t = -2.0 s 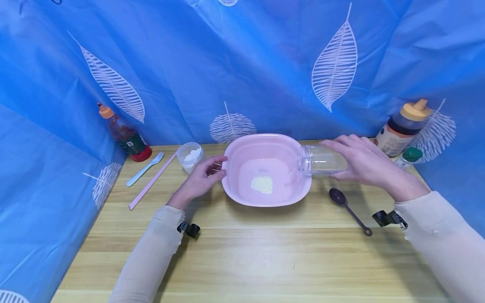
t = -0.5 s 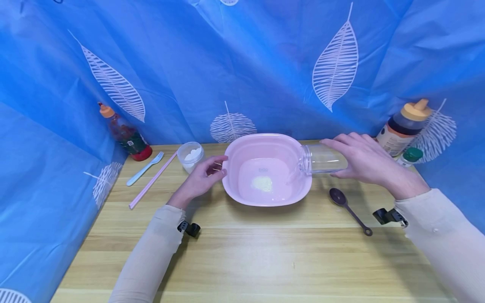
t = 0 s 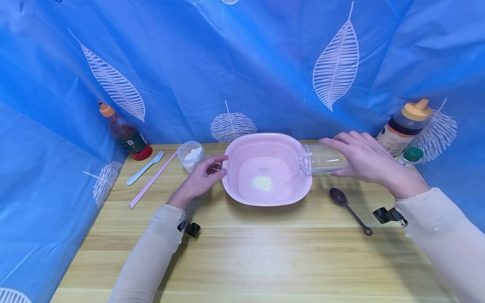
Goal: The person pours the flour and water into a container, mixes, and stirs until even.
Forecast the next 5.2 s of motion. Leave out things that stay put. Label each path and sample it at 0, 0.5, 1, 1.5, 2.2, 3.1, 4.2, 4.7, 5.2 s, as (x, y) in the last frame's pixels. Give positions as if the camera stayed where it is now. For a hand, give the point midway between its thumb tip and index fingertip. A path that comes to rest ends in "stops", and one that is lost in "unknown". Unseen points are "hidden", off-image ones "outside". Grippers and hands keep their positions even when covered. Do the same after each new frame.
clear plastic cup: (326, 158) (326, 158) (325, 158) (325, 155) (355, 146) (371, 143) stops
right hand: (329, 159) (328, 158) (327, 159) (326, 157) (353, 143) (375, 134) (382, 169) (365, 210) (363, 224)

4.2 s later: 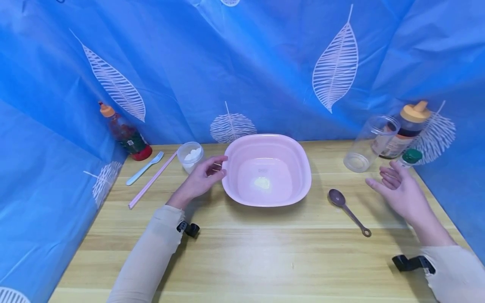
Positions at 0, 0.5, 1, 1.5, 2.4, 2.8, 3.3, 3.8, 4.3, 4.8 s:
brown plastic spoon: (348, 210) (348, 210) (347, 210) (346, 208) (325, 172) (302, 174) (293, 179) (283, 182) (278, 169) (288, 176)
right hand: (381, 171) (364, 211) (362, 225) (361, 223) (342, 184) (320, 176) (303, 179) (292, 179) (287, 167) (295, 170)

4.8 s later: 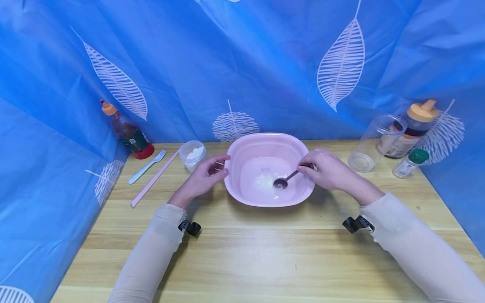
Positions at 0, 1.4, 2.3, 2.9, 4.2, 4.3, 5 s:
brown plastic spoon: (291, 176) (273, 176) (289, 166) (273, 175) (277, 175) (275, 173) (285, 166)
right hand: (298, 170) (281, 171) (295, 162) (280, 170) (286, 169) (284, 168) (292, 161)

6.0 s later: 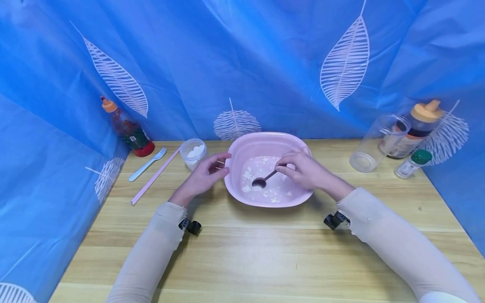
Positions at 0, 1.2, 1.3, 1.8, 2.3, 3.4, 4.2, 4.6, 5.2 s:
brown plastic spoon: (271, 175) (285, 172) (283, 175) (271, 179) (283, 159) (289, 160) (278, 167) (277, 162) (281, 161)
right hand: (277, 171) (293, 169) (291, 171) (279, 175) (289, 157) (295, 157) (285, 162) (286, 157) (287, 158)

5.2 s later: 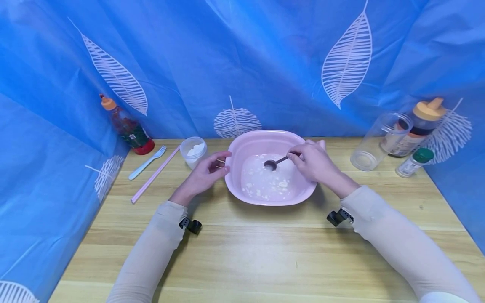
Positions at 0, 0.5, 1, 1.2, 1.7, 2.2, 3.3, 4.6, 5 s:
brown plastic spoon: (282, 160) (280, 167) (269, 178) (269, 172) (283, 159) (286, 172) (277, 160) (277, 170) (294, 161)
right hand: (288, 156) (286, 164) (274, 174) (275, 169) (290, 156) (293, 168) (282, 161) (285, 170) (299, 162)

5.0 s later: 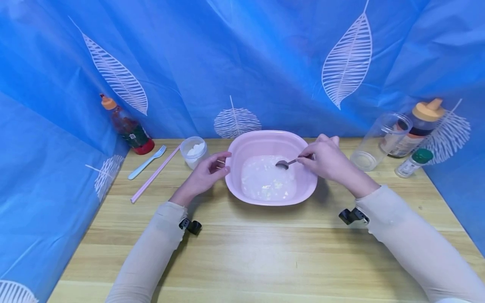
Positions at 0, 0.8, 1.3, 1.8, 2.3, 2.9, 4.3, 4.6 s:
brown plastic spoon: (294, 161) (277, 175) (291, 161) (281, 179) (278, 162) (275, 161) (271, 184) (268, 171)
right hand: (299, 162) (286, 173) (298, 159) (289, 175) (285, 163) (279, 162) (281, 182) (278, 173)

